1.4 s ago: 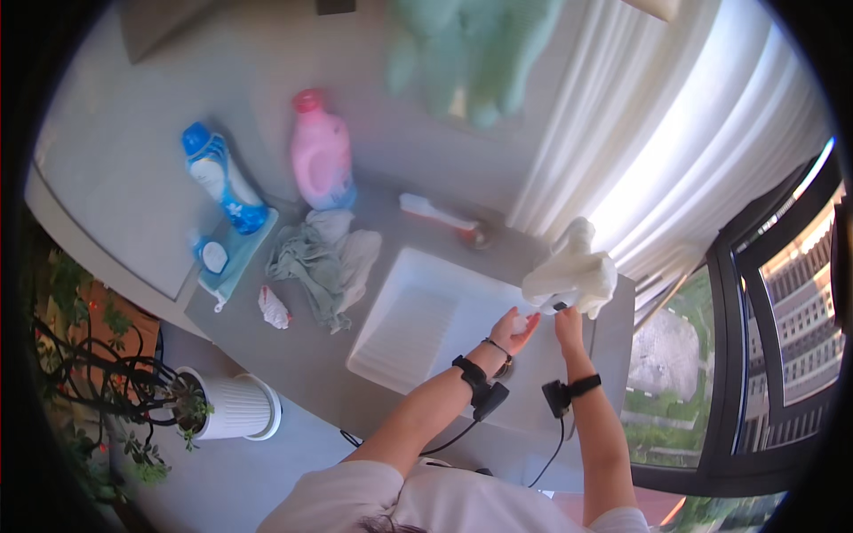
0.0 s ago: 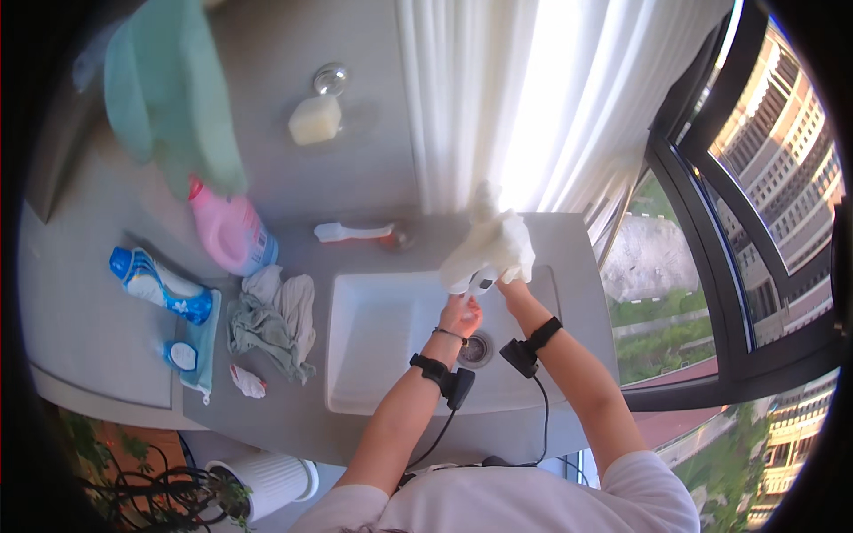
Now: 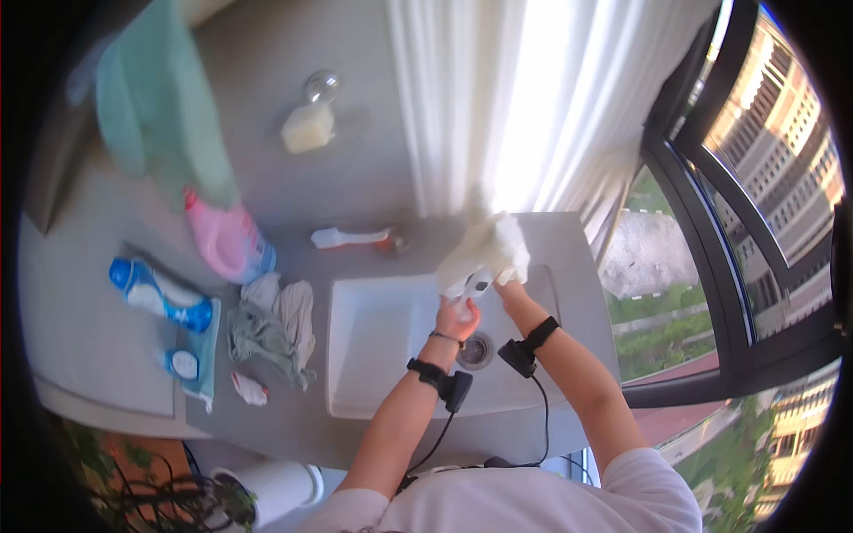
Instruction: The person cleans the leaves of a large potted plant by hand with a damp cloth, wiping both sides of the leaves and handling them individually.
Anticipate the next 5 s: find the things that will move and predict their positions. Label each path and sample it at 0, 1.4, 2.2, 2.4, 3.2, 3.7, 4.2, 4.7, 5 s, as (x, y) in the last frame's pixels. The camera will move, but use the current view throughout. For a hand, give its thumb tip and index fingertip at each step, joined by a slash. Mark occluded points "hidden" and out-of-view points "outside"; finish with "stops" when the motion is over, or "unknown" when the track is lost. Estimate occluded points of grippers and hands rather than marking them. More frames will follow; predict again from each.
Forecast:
white cleaning cloth: (462, 309) (448, 316) (434, 344) (433, 345) (451, 361) (427, 382) (311, 470) outside outside
left hand: (452, 292)/(463, 296) (429, 306)/(445, 310) (430, 330)/(432, 331) (426, 328)/(428, 327) (428, 352)/(433, 329) (400, 375)/(398, 360) (321, 466)/(313, 459) outside outside
right hand: (486, 254)/(484, 250) (445, 327)/(445, 318) (442, 349)/(446, 345) (445, 346)/(452, 347) (491, 345)/(484, 335) (437, 354)/(422, 345) outside outside outside

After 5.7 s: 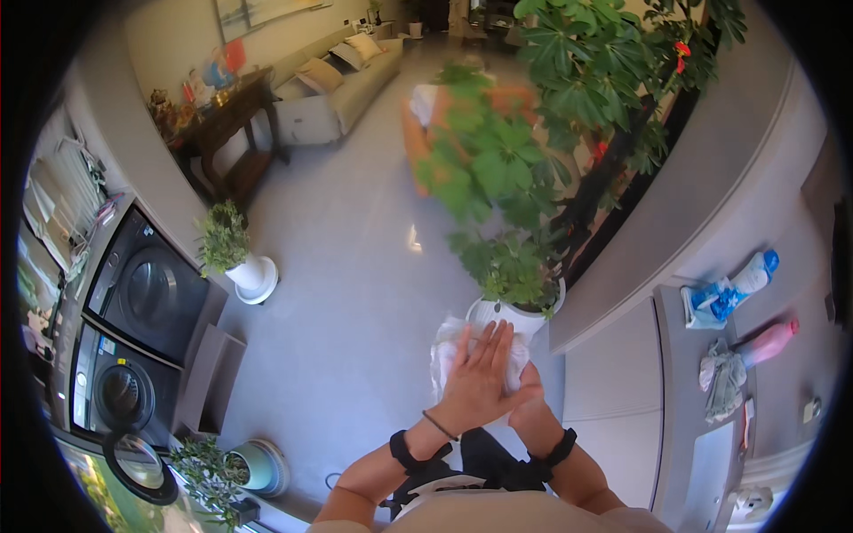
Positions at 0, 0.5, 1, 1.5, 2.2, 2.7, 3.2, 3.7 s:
white cleaning cloth: (467, 354) (491, 290) (465, 266) (442, 242) (459, 237) (464, 264) (471, 249) (477, 220)
left hand: (533, 388)/(512, 331) (417, 193)/(412, 183) (432, 230)/(438, 210) (420, 230)/(442, 209) (437, 212)/(447, 202) (457, 201)/(460, 192) (454, 200)/(454, 199) (455, 190)/(457, 183)
right hand: (515, 353)/(491, 336) (522, 272)/(485, 271) (449, 260)/(450, 251) (436, 236)/(450, 226) (458, 233)/(469, 223) (457, 261)/(474, 249) (472, 250)/(482, 236) (470, 218)/(483, 207)

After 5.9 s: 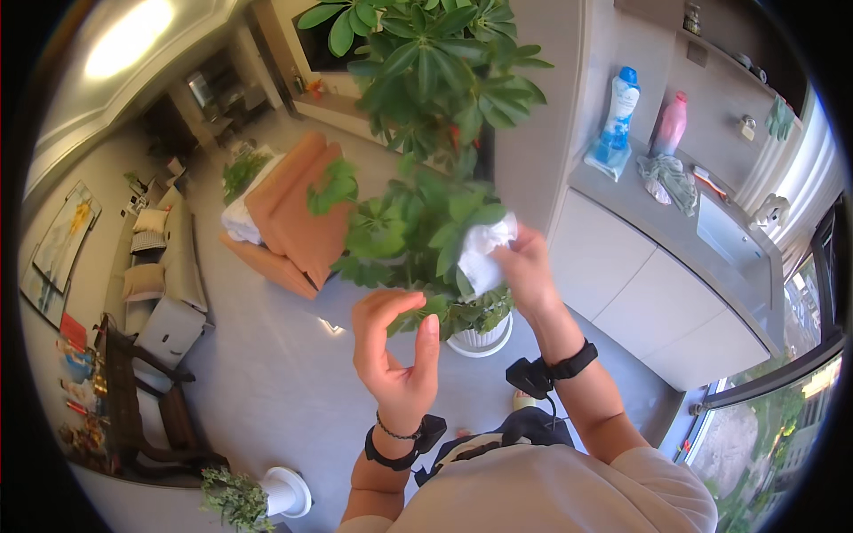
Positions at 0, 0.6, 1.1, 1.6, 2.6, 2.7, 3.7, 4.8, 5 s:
white cleaning cloth: (485, 253) (499, 275) (475, 222) (513, 201) (457, 209) (457, 209) (519, 297) (477, 295) (485, 295)
left hand: (430, 318)/(415, 300) (450, 259)/(434, 236) (441, 262)/(432, 247) (436, 261)/(429, 250) (438, 259)/(427, 255) (438, 259)/(425, 256) (452, 270)/(428, 236) (453, 245)/(443, 230) (453, 247)/(442, 228)
right hand: (486, 248)/(478, 232) (513, 279)/(501, 251) (480, 224)/(475, 209) (508, 216)/(498, 185) (466, 216)/(446, 190) (463, 218)/(443, 196) (518, 272)/(500, 265) (461, 299)/(472, 269) (472, 294)/(478, 270)

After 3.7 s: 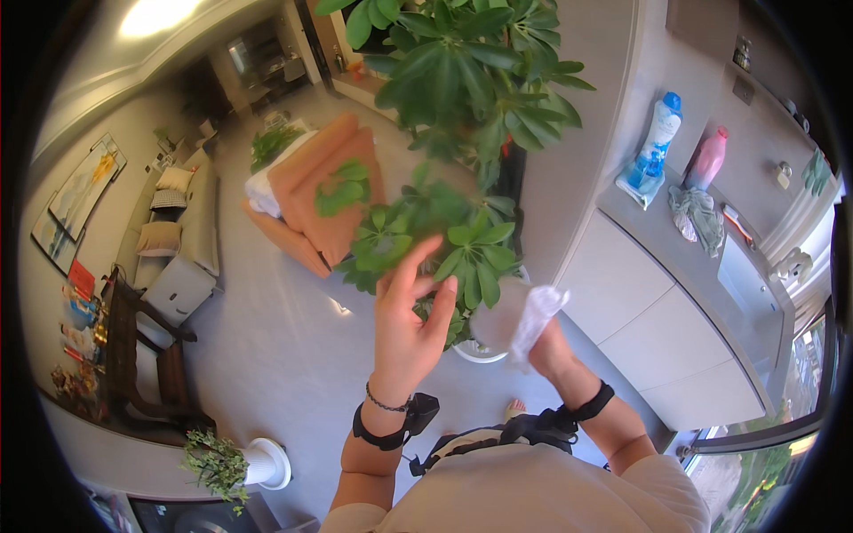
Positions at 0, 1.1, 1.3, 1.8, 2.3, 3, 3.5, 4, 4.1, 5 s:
white cleaning cloth: (524, 320) (480, 313) (488, 314) (455, 347) (468, 309) (490, 338) (471, 310) (491, 357) (494, 349) (466, 293)
left hand: (456, 287)/(437, 248) (461, 260)/(453, 242) (461, 263)/(452, 242) (452, 264)/(447, 242) (457, 270)/(449, 237) (446, 264)/(436, 234) (458, 270)/(447, 240) (448, 277)/(445, 249) (446, 274)/(444, 245) (453, 273)/(457, 263)
right hand: (526, 295)/(510, 283) (463, 315)/(479, 285) (475, 312)/(486, 287) (448, 343)/(451, 308) (460, 297)/(469, 275) (478, 336)/(480, 319) (467, 303)/(469, 280) (480, 359)/(477, 343) (488, 355)/(483, 337) (466, 284)/(468, 267)

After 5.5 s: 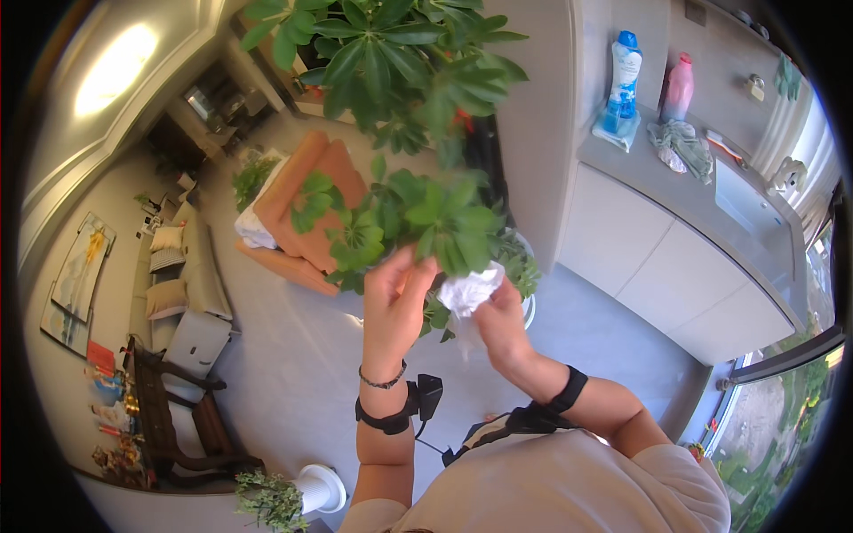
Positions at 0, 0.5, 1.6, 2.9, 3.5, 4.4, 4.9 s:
white cleaning cloth: (469, 294) (600, 293) (507, 267) (532, 223) (526, 253) (517, 266) (525, 263)
left hand: (431, 260)/(438, 247) (375, 323)/(359, 303) (490, 289)/(478, 279) (494, 277)/(483, 277) (490, 274)/(481, 274) (486, 272)/(476, 271) (487, 269)/(478, 267)
right hand: (466, 299)/(466, 268) (618, 283)/(595, 266) (514, 264)/(502, 258) (532, 218)/(525, 207) (524, 253)/(514, 240) (517, 271)/(506, 259) (525, 264)/(512, 260)

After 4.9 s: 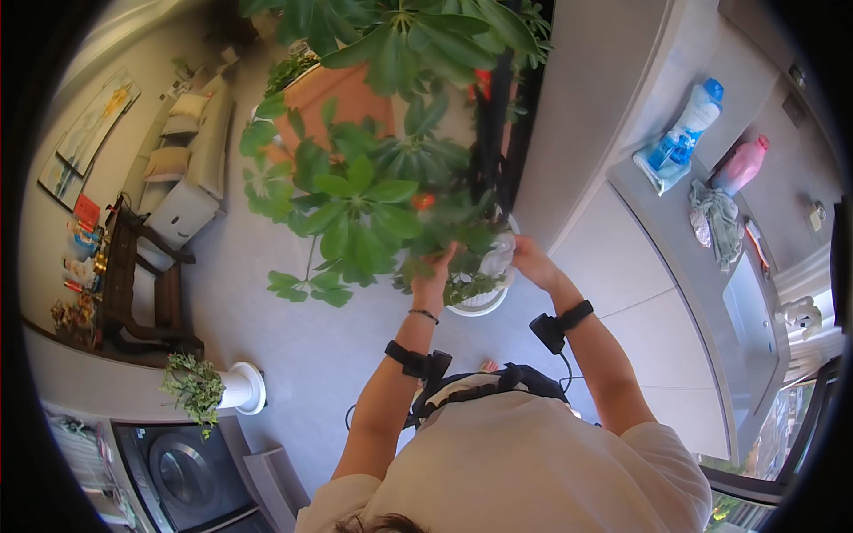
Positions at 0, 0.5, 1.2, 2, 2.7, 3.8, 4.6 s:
white cleaning cloth: (497, 256) (524, 261) (481, 272) (487, 279) (473, 267) (512, 285) (465, 286)
left hand: (455, 246)/(448, 240) (436, 246)/(433, 238) (448, 254)/(442, 242) (452, 261)/(448, 242) stops
right hand: (497, 258)/(486, 247) (531, 246)/(521, 240) (479, 275)/(471, 264) (486, 277)/(477, 267) (472, 273)/(466, 260) (508, 289)/(505, 279) (471, 287)/(472, 287)

